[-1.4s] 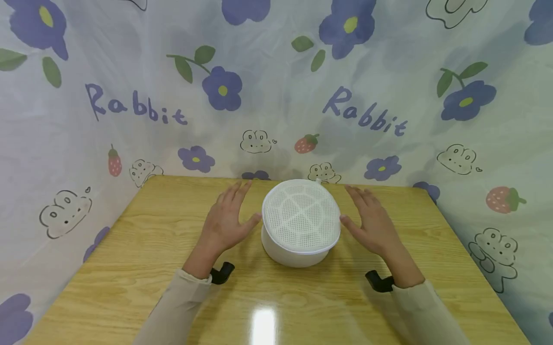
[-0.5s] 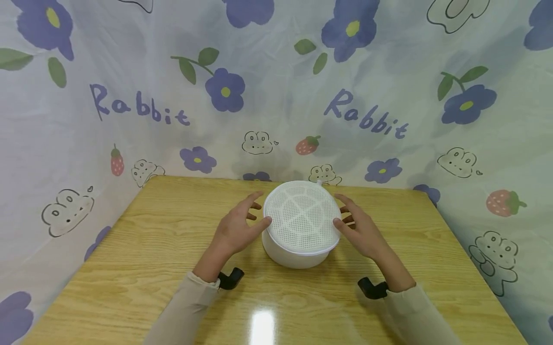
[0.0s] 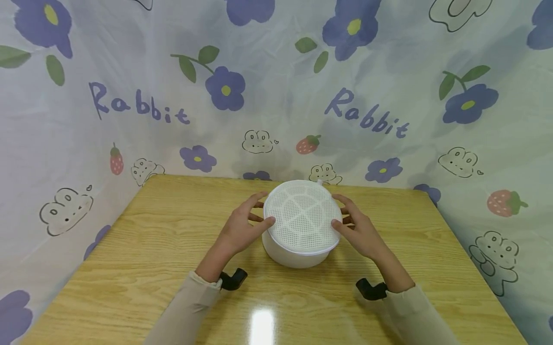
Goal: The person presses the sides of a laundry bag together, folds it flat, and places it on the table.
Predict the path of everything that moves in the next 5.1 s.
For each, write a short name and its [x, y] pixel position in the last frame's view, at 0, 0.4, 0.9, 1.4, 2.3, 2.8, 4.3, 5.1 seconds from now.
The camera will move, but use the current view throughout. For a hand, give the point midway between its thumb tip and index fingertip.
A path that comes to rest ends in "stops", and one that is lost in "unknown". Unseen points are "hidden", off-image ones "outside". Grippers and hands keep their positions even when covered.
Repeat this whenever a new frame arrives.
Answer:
left hand: [263, 206] [265, 206] [264, 206] [266, 208] [268, 209] [270, 209] [273, 211] [275, 213]
right hand: [323, 209] [322, 210] [320, 210] [319, 210] [315, 211] [312, 211] [305, 210] [302, 212]

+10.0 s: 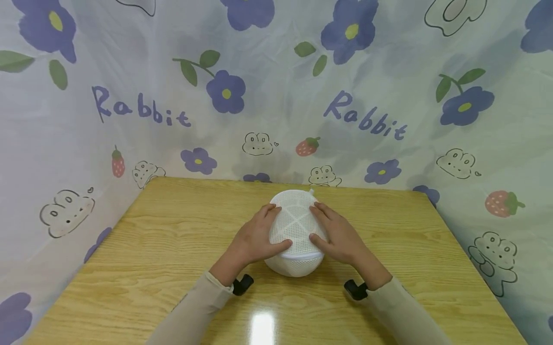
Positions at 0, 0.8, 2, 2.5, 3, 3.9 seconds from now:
white mesh laundry bag: [295, 232] [294, 237] [292, 242] stops
right hand: [302, 221] [297, 229] [293, 238] stops

